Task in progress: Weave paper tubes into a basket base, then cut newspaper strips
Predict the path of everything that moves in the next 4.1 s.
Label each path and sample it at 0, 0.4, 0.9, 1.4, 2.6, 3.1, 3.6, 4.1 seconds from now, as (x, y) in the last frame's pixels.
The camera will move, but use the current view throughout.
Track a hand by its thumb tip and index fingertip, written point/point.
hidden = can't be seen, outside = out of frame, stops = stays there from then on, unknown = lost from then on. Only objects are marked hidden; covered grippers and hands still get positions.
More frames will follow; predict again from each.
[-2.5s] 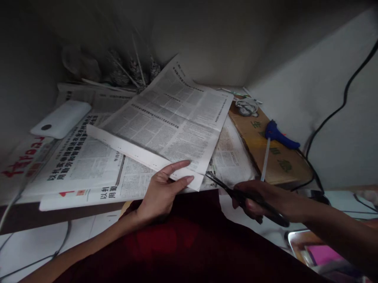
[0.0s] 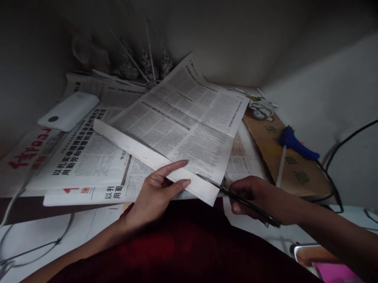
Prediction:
black scissors: (233, 196) (228, 192) (231, 196) (227, 193) (219, 189) (216, 188) (211, 186) (211, 189)
white paper strip: (152, 158) (153, 160) (152, 160) (151, 162) (153, 165) (152, 165) (161, 171) hidden
left hand: (191, 181)/(187, 163) (190, 184)/(189, 164) (183, 176)/(180, 159) (184, 179)/(181, 161) (172, 172)/(168, 154) (174, 176)/(171, 156) (177, 177)/(174, 157) unknown
right hand: (228, 214)/(239, 210) (218, 207)/(228, 208) (225, 209)/(236, 207) (218, 207)/(231, 207) (211, 207)/(225, 204) (208, 207)/(224, 205) (201, 203)/(211, 204) (202, 206)/(219, 202)

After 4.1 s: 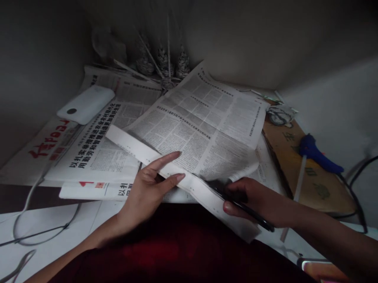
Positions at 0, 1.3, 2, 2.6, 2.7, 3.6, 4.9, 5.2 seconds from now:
black scissors: (227, 197) (219, 192) (213, 190) (210, 188) (211, 188) (208, 186) (204, 185) (201, 183)
white paper strip: hidden (181, 178) (180, 179) (179, 180) (181, 181) (187, 186) (191, 190) (188, 189)
right hand: (219, 215)/(235, 212) (212, 210)/(226, 206) (205, 205)/(220, 203) (199, 205)/(214, 202) (199, 205)/(214, 203) (197, 203)/(208, 201) (195, 204)/(212, 199) (190, 201)/(205, 197)

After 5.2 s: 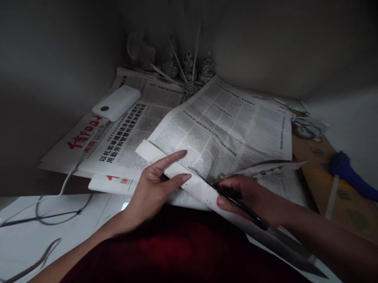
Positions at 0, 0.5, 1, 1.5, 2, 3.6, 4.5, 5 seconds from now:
black scissors: (224, 193) (224, 195) (220, 192) (216, 189) (214, 190) (205, 185) (197, 183) (190, 180)
newspaper sheet: (224, 134) (226, 135) (228, 134) (231, 135) (233, 135) (238, 134) stops
white paper strip: (213, 198) (213, 200) (210, 199) (210, 204) (209, 206) (208, 207) (205, 206) (203, 207)
left hand: (190, 174)/(185, 152) (191, 176)/(185, 153) (192, 178)/(187, 155) (185, 174)/(180, 151) (186, 175)/(181, 152) (179, 172)/(172, 145) (176, 177)/(163, 141) (173, 176)/(160, 144)
right hand: (214, 210)/(228, 208) (213, 211)/(229, 207) (208, 207)/(227, 206) (205, 205)/(221, 203) (202, 204)/(219, 203) (194, 199)/(209, 197) (185, 194)/(201, 193) (179, 192)/(195, 189)

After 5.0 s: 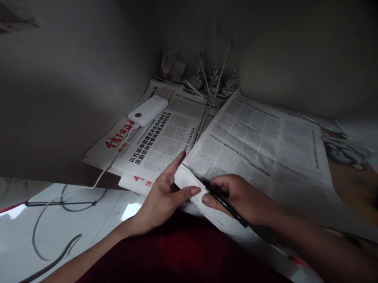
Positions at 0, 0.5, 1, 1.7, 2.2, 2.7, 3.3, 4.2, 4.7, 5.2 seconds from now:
black scissors: (213, 193) (211, 181) (256, 199) (269, 172) stops
newspaper sheet: (260, 151) (266, 160) stops
white paper strip: (227, 225) (228, 222) (215, 214) (224, 188) (244, 193) (230, 203) (225, 209) (229, 197) stops
left hand: (198, 187)/(184, 153) (195, 185)/(178, 152) (188, 175)/(173, 142) (209, 101)/(199, 107) (234, 117)/(223, 105) (182, 152)/(173, 131) (183, 179)/(187, 168) (169, 158)/(174, 157) (171, 171)/(168, 163) (171, 166)/(162, 166)
right hand: (202, 204)/(216, 203) (199, 193)/(214, 196) (247, 206)/(252, 216) (277, 182)/(280, 187) (233, 191)/(233, 200) (267, 207)/(273, 215) (255, 218)/(264, 224) (220, 231)/(219, 196) (220, 226)/(219, 195) (236, 214)/(219, 194)

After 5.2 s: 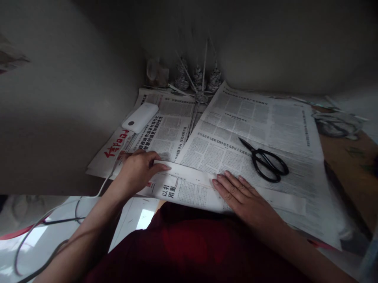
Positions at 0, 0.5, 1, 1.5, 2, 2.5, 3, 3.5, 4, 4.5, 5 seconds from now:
left hand: (167, 165)/(159, 166) (166, 164)/(159, 166) (165, 166)/(161, 155) (166, 163)/(158, 165) (165, 163)/(159, 163) (164, 169)/(165, 167) (162, 186)/(166, 175) (170, 174)/(163, 174) (172, 168)/(165, 158) (174, 171)/(171, 165) (173, 165)/(164, 164)
right hand: (235, 201)/(214, 184) (235, 200)/(216, 183) (236, 199)/(216, 183) (236, 199)/(216, 183) (232, 201)/(216, 183) (229, 203)/(217, 183) (225, 206)/(217, 182) (233, 199)/(217, 183) stops

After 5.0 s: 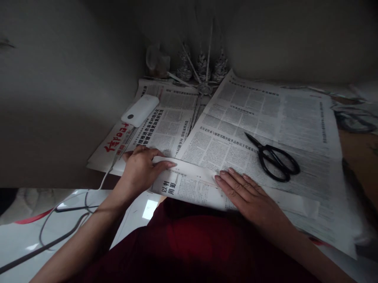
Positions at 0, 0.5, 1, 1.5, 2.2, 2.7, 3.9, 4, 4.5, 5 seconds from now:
left hand: (173, 161)/(164, 160) (172, 161)/(162, 160) (171, 160)/(162, 161) (171, 160)/(162, 161) (169, 161)/(166, 164) (163, 172)/(167, 167) (182, 202)/(186, 172) (179, 200)/(180, 172) (181, 205)/(181, 174) (182, 204)/(192, 175)
right hand: (239, 196)/(218, 180) (240, 196)/(219, 180) (239, 196)/(223, 178) (240, 196)/(225, 177) (235, 199)/(213, 185) (231, 200)/(215, 184) (227, 205)/(214, 185) (227, 206)/(214, 185) (228, 206)/(214, 185) (235, 204)/(218, 180)

